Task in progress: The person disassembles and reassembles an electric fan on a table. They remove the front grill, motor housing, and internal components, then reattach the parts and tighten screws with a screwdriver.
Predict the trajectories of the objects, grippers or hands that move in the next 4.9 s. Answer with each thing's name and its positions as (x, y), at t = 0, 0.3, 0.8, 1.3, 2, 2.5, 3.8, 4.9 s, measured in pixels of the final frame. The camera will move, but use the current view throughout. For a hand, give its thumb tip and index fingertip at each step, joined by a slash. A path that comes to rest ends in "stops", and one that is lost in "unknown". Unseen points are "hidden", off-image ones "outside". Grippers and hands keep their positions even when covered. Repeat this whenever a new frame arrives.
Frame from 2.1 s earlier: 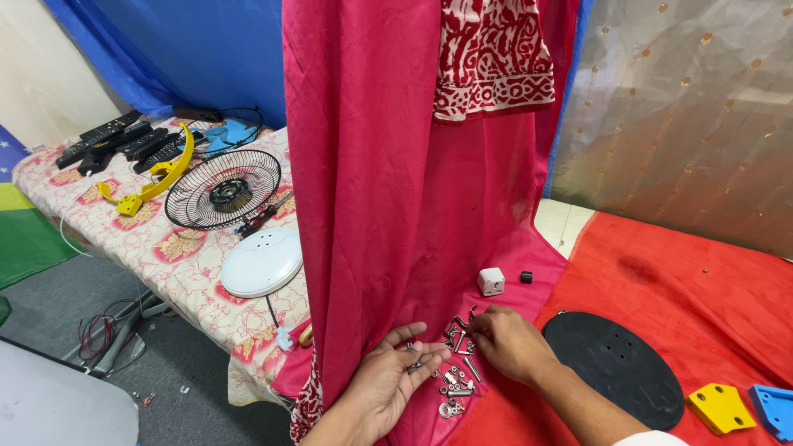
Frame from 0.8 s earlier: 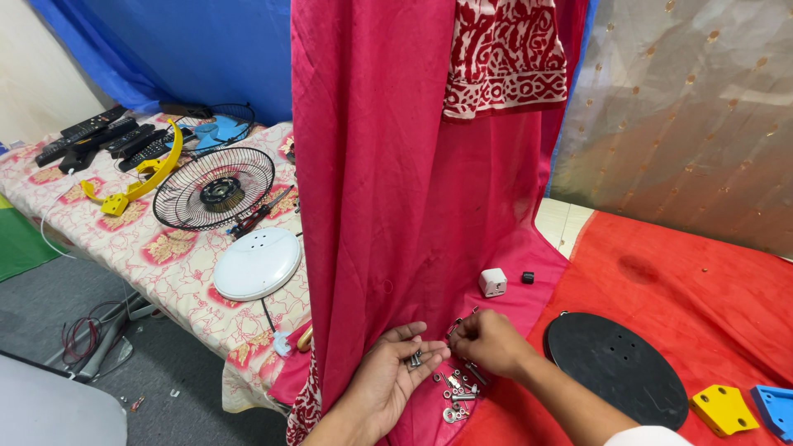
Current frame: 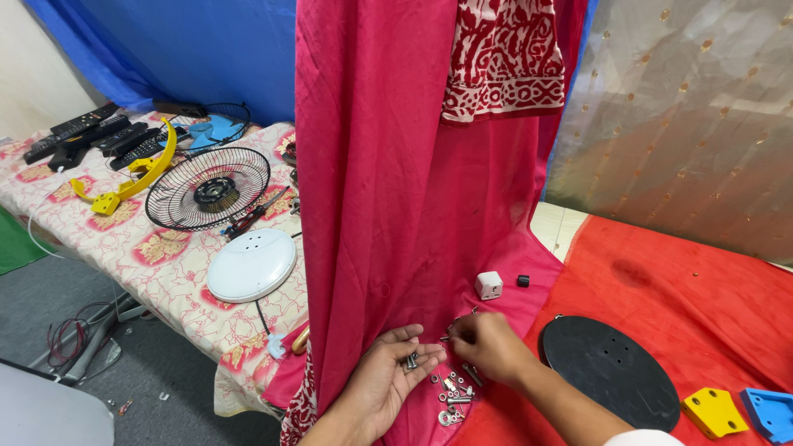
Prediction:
handful of metal screws and nuts: (410, 361) (414, 360) (417, 358) (418, 356) (417, 357) (420, 356) (430, 365) outside
left hand: (410, 344)/(418, 331) (416, 343)/(422, 331) (417, 340)/(424, 330) (418, 339)/(425, 328) (415, 335)/(426, 327) (418, 334)/(428, 327) (430, 340)/(443, 337) (338, 421)/(359, 399)
right hand: (457, 342)/(453, 340) (495, 329)/(491, 338) (511, 341)/(508, 334) (506, 327)/(496, 331) (464, 333)/(460, 329) (474, 318)/(473, 327) (480, 347)/(482, 354) (402, 400)/(364, 425)

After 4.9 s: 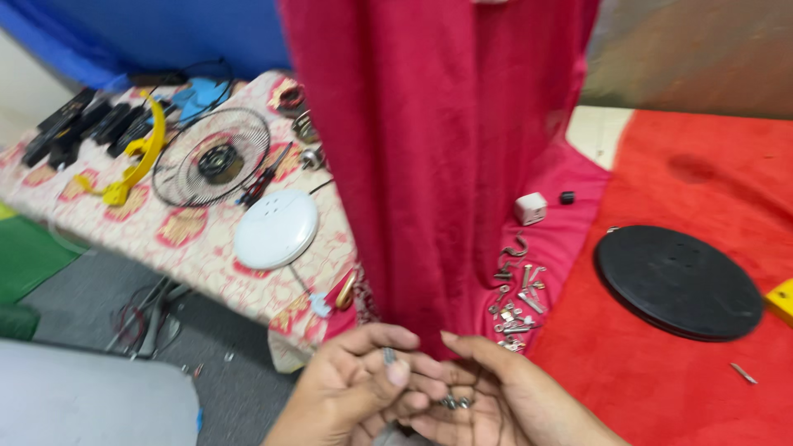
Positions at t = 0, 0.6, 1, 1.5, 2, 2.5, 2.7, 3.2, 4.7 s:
handful of metal screws and nuts: (455, 401) (308, 316) (220, 271) (224, 255) (227, 243) (229, 234) (256, 230) hidden (211, 202)
left hand: (395, 366)/(410, 342) (250, 301)/(260, 278) (210, 263)/(220, 242) (163, 230)/(164, 202) (166, 213)/(178, 183) (170, 208)/(173, 184) (186, 204)/(194, 186) (196, 211)/(212, 201) (278, 195)/(277, 185)
right hand: (452, 337)/(419, 365) (316, 277)/(300, 284) (258, 241)/(238, 246) (204, 210)/(173, 214) (221, 199)/(206, 198) (232, 225)/(229, 226) (255, 235)/(258, 241) (261, 229)/(273, 226) (279, 206)/(286, 198)

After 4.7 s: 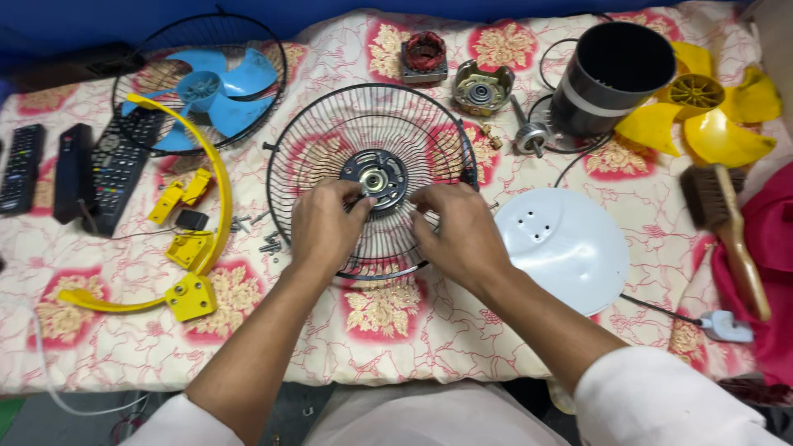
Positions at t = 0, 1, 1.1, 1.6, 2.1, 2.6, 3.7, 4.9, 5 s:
black wire fan grill with metal motor housing: (373, 180) (372, 183) (374, 183) (378, 187) (369, 153) (367, 119) (304, 97) (308, 111) (313, 109)
left hand: (370, 202)/(356, 189) (307, 207)/(259, 174) (305, 209)/(278, 190) (311, 222)/(321, 204) (307, 211)/(310, 169) (300, 172)/(305, 155) (185, 127)/(301, 101) (230, 111)/(322, 92) (233, 107)/(321, 89)
right hand: (417, 216)/(415, 202) (375, 209)/(389, 204) (373, 207)/(387, 204) (389, 176)/(394, 173) (419, 131)/(440, 93) (466, 147)/(444, 125) (305, 206)/(304, 149) (332, 156)/(371, 92) (334, 157)/(377, 102)

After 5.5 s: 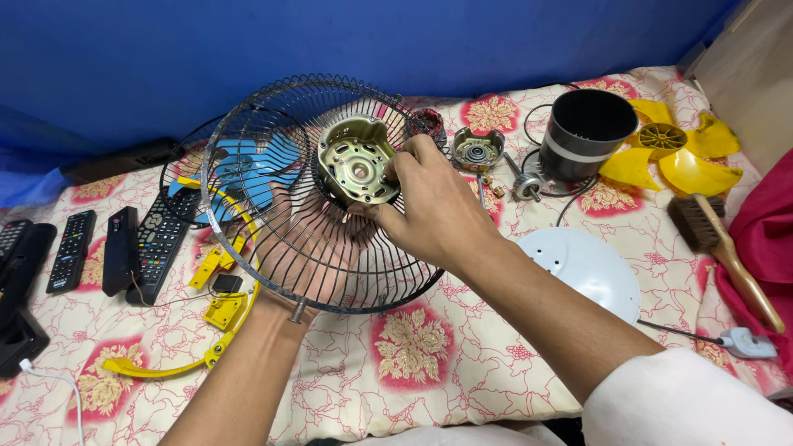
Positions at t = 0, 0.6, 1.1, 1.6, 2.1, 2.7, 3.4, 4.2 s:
black wire fan grill with metal motor housing: (347, 177) (417, 158) (426, 166) (433, 166) (438, 160) (440, 151) (376, 172) (392, 220)
left hand: (270, 181)/(343, 161) (384, 174)/(385, 151) (379, 173)/(387, 152) (395, 183)/(393, 148) (395, 185)/(398, 147) (341, 192)/(358, 190) (320, 242)/(331, 203) (328, 273)/(336, 263)
right hand: (364, 206)/(397, 174) (447, 170)/(416, 170) (468, 165)/(423, 157) (492, 166)/(429, 160) (493, 154)/(441, 149) (486, 153)/(432, 153) (511, 160)/(453, 172) (465, 246)/(460, 233)

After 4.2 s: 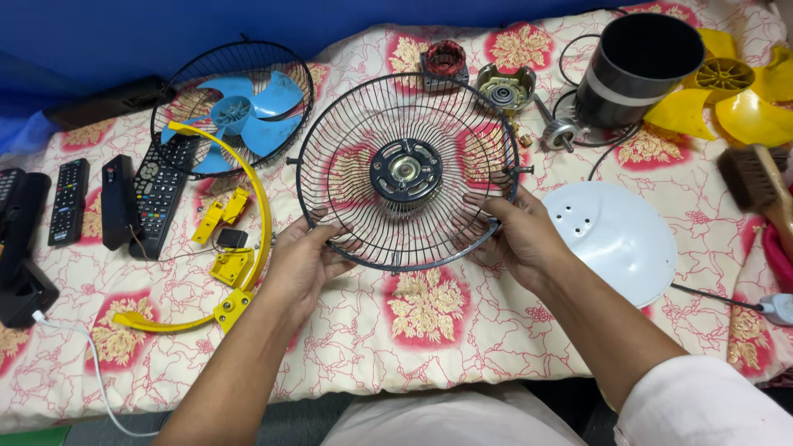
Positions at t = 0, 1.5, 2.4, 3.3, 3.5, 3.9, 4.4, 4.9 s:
left hand: (336, 226)/(344, 216) (280, 236)/(275, 223) (286, 282)/(280, 264) (361, 257)/(353, 228) (389, 258)/(372, 217) (402, 264)/(375, 222) (399, 258)/(378, 225) (398, 269)/(383, 230)
right hand: (481, 199)/(476, 185) (474, 214)/(474, 216) (413, 287)/(423, 257) (500, 237)/(497, 223) (503, 234)/(499, 221) (548, 193)/(567, 151) (537, 160)/(553, 125) (530, 200)/(538, 180)

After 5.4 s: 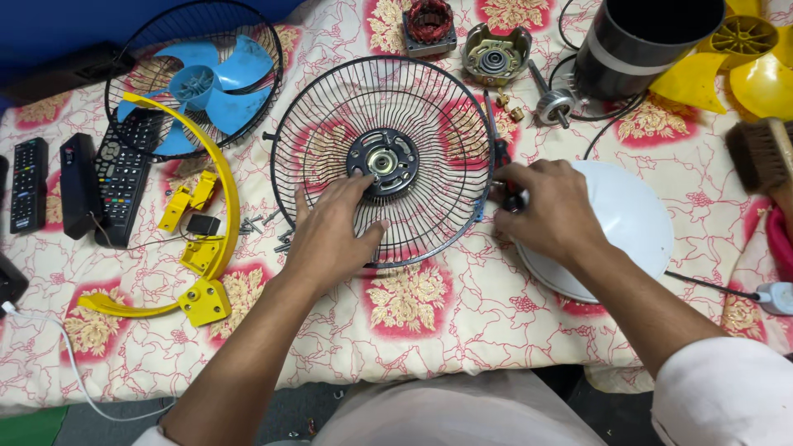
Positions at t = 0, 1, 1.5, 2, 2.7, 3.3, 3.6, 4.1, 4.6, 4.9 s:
black and red screwdriver: (502, 164) (384, 95) (345, 95) (297, 80) (350, 81) (344, 86) (358, 80) (365, 81) (387, 12) (383, 14)
left hand: (383, 224)/(364, 174) (385, 184)/(379, 174) (386, 186)/(378, 183) (382, 194)/(377, 185) (384, 192)/(376, 184) (387, 188)/(375, 183) (391, 188)/(375, 177) (394, 184)/(377, 180) (387, 168)/(381, 147) (397, 159)/(390, 151)
right hand: (500, 217)/(498, 176) (401, 90)/(422, 20) (370, 109)/(347, 51) (333, 139)/(318, 67) (360, 132)/(349, 64) (360, 125)/(335, 52) (368, 109)/(359, 46) (385, 108)/(365, 30) (402, 38)/outside (397, 44)/outside

